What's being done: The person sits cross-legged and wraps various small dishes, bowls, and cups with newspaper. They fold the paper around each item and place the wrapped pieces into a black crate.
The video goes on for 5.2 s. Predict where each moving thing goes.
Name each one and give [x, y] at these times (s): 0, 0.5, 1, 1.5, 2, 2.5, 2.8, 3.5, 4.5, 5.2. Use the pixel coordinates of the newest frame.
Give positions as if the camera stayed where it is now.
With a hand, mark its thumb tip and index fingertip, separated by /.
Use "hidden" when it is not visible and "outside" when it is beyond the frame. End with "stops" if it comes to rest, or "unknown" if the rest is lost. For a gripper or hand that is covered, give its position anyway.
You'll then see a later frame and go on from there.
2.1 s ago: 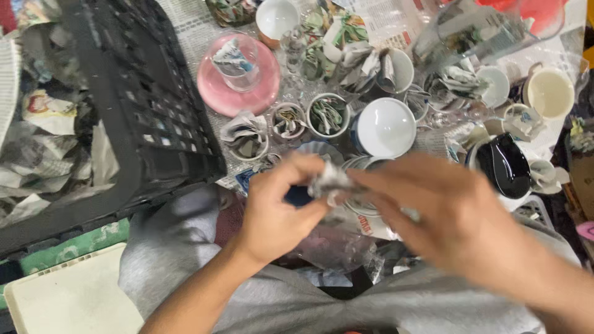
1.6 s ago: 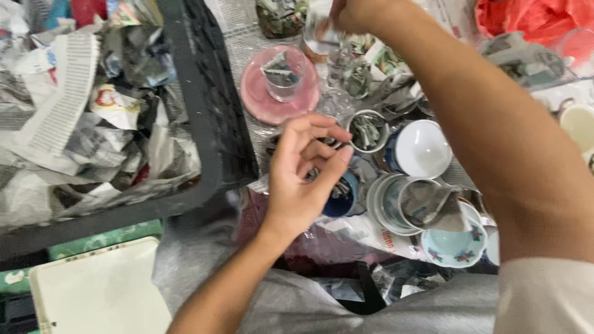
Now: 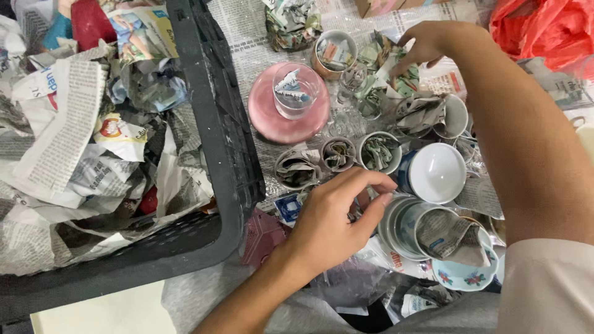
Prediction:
green printed newspaper sheet: [392, 67] [395, 50] [470, 91] [400, 193] [389, 186] [410, 221] [408, 189] [418, 223] [433, 242] [475, 249]
white saucer with colorful motifs: hidden hidden hidden hidden hidden [389, 228] [391, 212] [407, 266] [416, 276] [418, 274]
left hand: [386, 201]/[388, 185] [384, 198]/[387, 185] [376, 207]/[358, 146] [360, 198]/[365, 174] [339, 186]/[347, 161] [360, 196]/[369, 172] [351, 191]/[363, 173] [363, 237]/[375, 212] [411, 312]/[422, 213] [378, 260]/[415, 211]
right hand: [395, 78]/[404, 43] [410, 38]/[418, 28] [519, 46]/[514, 25] [447, 225]/[525, 166] [406, 237]/[449, 189] [442, 291]/[429, 243] outside outside [453, 289]/[448, 270] [464, 286]/[462, 267]

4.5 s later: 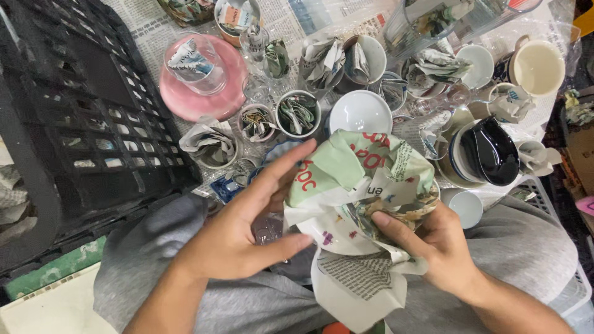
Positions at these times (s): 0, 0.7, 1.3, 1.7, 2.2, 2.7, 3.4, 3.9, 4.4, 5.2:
green printed newspaper sheet: [360, 181] [377, 175] [374, 171] [354, 176] [336, 167] [334, 208] [344, 224] [345, 193] [375, 190] [320, 179]
white saucer with colorful motifs: [351, 218] [349, 216] [333, 204] [330, 210] [329, 214] [327, 243] [329, 260] [323, 240] [320, 244] [333, 237]
left hand: [308, 244]/[308, 146] [281, 203]/[293, 144] [269, 177]/[268, 145] [265, 167]/[274, 143] [261, 161]/[240, 121] [282, 224]/[297, 177] [294, 252]/[311, 207] [286, 226]/[296, 194] [270, 229]/[279, 198] [271, 208]/[284, 187]
right hand: [385, 224]/[381, 206] [393, 218]/[391, 201] [385, 222]/[379, 206] [379, 226]/[374, 213] [376, 230]/[370, 215] [374, 257]/[362, 237] [374, 260]/[358, 242] [402, 286]/[410, 224] [451, 182]/[482, 161] [391, 232]/[388, 222]

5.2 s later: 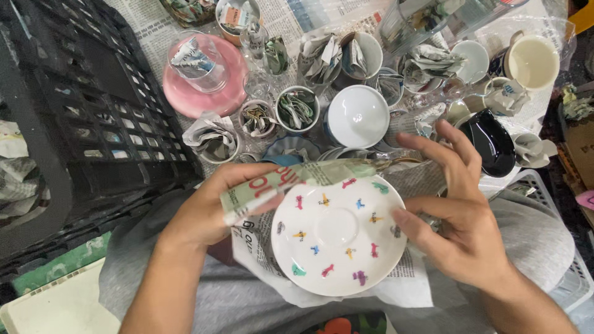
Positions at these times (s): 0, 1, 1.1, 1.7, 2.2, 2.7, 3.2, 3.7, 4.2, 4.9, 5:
green printed newspaper sheet: [325, 174] [334, 244] [335, 247] [321, 237] [337, 218] [345, 214] [300, 253] [332, 245] [355, 178] [349, 168] [355, 159]
white saucer with colorful motifs: [338, 232] outside outside [306, 11] [306, 27] [309, 19] stops
left hand: [276, 203]/[289, 182] [287, 207]/[306, 178] [287, 206]/[306, 181] [291, 191]/[304, 174] [297, 184]/[301, 150] [289, 180]/[299, 133] [285, 214]/[322, 160] [276, 186]/[306, 132] [268, 178]/[221, 99] [270, 203]/[261, 186] [273, 204]/[264, 191]
right hand: [397, 226]/[393, 216] outside unknown

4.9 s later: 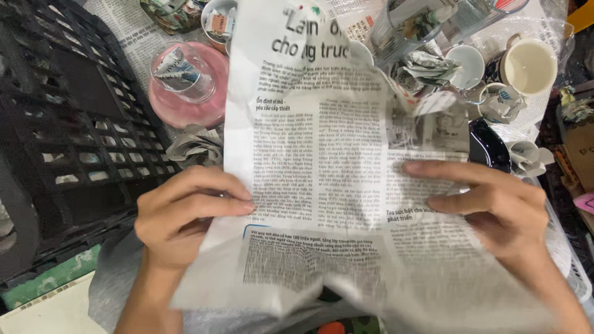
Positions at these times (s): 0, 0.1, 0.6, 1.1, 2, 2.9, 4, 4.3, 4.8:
green printed newspaper sheet: [334, 176] [340, 168] [338, 185] [341, 170] [310, 202] [338, 166] [352, 238] [379, 266] [372, 246]
left hand: [252, 214]/[243, 198] [256, 216]/[245, 203] [268, 237]/[277, 210] [258, 218]/[254, 201] [316, 254]/[323, 204] [284, 194]/[294, 154] [316, 226]/[319, 203] [307, 256]/[333, 215] [304, 236]/[331, 209]
right hand: [424, 205]/[433, 202] [426, 228]/[427, 220] [429, 242]/[437, 220] [451, 212]/[465, 196] [398, 225]/[412, 198] [391, 206]/[408, 153] [385, 237]/[382, 214] [407, 236]/[403, 214] [405, 231]/[397, 222]

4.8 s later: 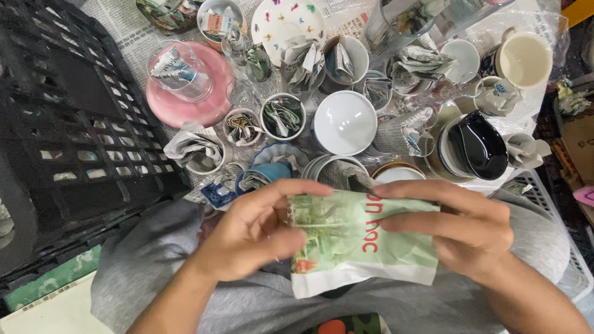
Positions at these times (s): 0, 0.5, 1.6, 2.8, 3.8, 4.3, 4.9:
green printed newspaper sheet: [362, 241] [340, 281] [357, 202] [349, 246] [330, 232] [337, 241] [394, 312]
left hand: [295, 234]/[320, 207] [316, 259]/[340, 255] [320, 241]/[344, 203] [312, 253]/[328, 246] [318, 242]/[329, 224] [324, 253]/[334, 239] [361, 297]/[376, 297]
right hand: [394, 226]/[386, 217] [371, 278]/[354, 265] [386, 229]/[388, 152] [399, 228]/[370, 232] [376, 278]/[381, 246] [365, 255]/[363, 234] [405, 311]/[403, 297]

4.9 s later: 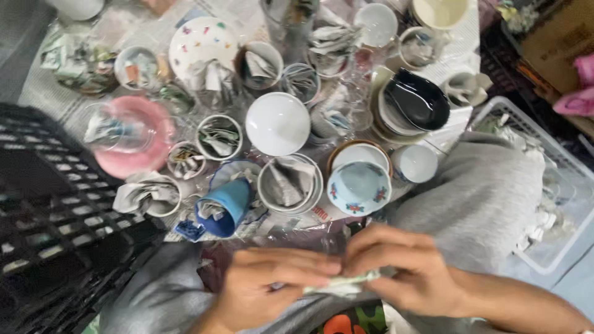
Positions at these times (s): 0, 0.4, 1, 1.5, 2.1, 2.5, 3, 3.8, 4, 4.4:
green printed newspaper sheet: [343, 283] [425, 240] [414, 168] [374, 178] [349, 179] [342, 177] [338, 178] [336, 182] [327, 185] [298, 185]
left hand: [312, 279]/[319, 275] [362, 268]/[372, 255] [338, 206]/[348, 220] [339, 207]/[351, 216] [339, 208]/[349, 216] [338, 207]/[348, 216] [338, 208]/[348, 216] [340, 202]/[346, 214] [344, 207]/[349, 213] [346, 259]/[337, 264]
right hand: [358, 278]/[349, 266] [441, 243]/[441, 232] [423, 170]/[426, 157] [379, 183]/[379, 168] [370, 192]/[364, 174] [365, 190]/[365, 181] [355, 193]/[359, 182] [384, 211]/[344, 179] [379, 197]/[339, 169] [229, 80]/[221, 61]

